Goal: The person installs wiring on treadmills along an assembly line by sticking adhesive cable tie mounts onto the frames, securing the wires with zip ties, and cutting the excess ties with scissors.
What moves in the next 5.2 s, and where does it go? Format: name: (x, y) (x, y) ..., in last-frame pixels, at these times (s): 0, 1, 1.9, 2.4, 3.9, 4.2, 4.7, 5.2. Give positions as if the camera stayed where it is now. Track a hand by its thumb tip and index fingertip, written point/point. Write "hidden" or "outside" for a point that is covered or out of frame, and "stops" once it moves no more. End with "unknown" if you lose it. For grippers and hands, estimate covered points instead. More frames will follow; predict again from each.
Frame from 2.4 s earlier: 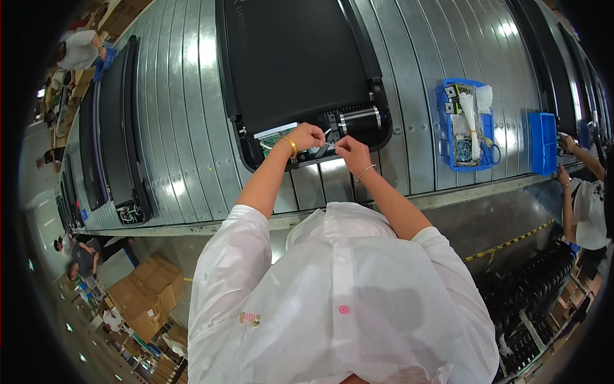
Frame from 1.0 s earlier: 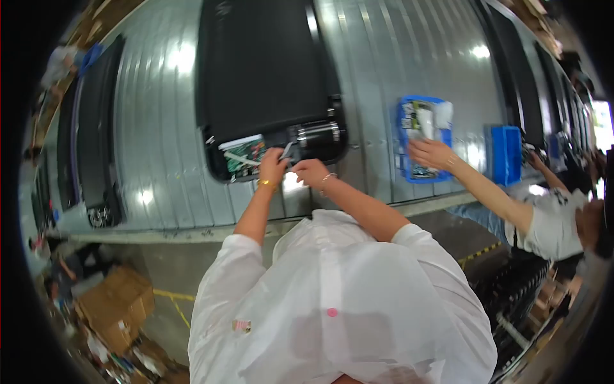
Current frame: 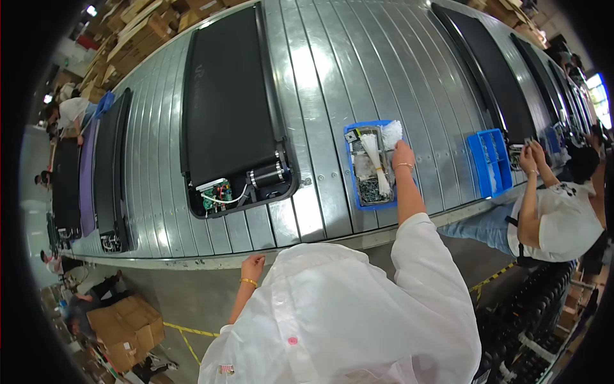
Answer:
white zip tie: hidden (275, 222) (227, 213) (221, 206) stops
left hand: (262, 257)/(261, 256) (233, 229)/(232, 224) (211, 202)/(214, 199) (214, 202)/(217, 199) (215, 197)/(215, 196) (213, 202)/(213, 200) stops
right hand: (395, 147)/(396, 146) (277, 221)/(279, 222) (229, 221)/(232, 223) (220, 208)/(225, 204) (219, 214)/(226, 201) (223, 208)/(227, 206) stops

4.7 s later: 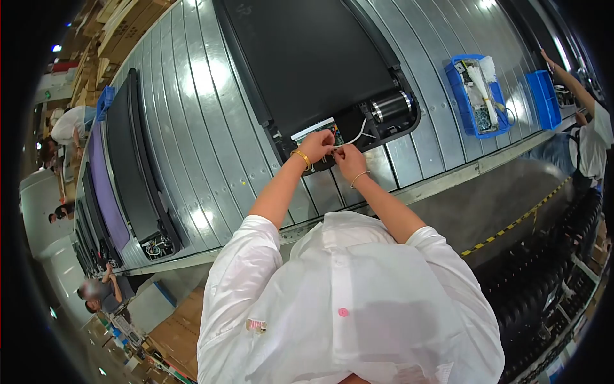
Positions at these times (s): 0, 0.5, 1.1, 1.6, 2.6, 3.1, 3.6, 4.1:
blue-handled scissors: (503, 110) (503, 110) (503, 110) (503, 110) (503, 110) (503, 110) (503, 110) (495, 98)
left hand: (332, 149)/(332, 145) (327, 151)/(330, 146) (333, 152)/(333, 146) (323, 153)/(318, 150) (328, 153)/(326, 150) (322, 169)/(318, 155) (362, 163)/(353, 143) (367, 158)/(351, 144)
right hand: (337, 155)/(341, 153) (336, 156)/(340, 154) (334, 157)/(336, 155) (335, 154)/(338, 155) (332, 150)/(339, 154) (416, 168)/(421, 175) (508, 137)/(507, 136) (502, 115)/(502, 108)

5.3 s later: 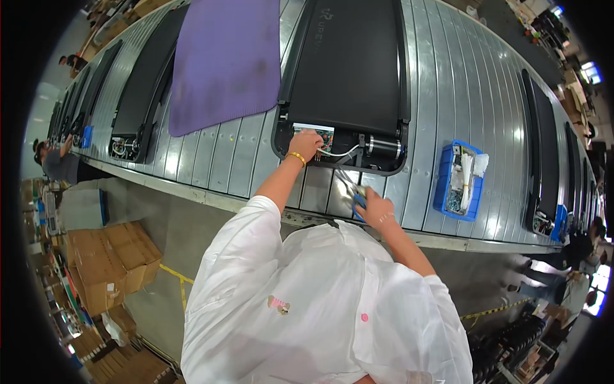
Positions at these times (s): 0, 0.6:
blue-handled scissors: (353, 192) (332, 169)
right hand: (357, 208)/(368, 193) (330, 183)/(342, 174)

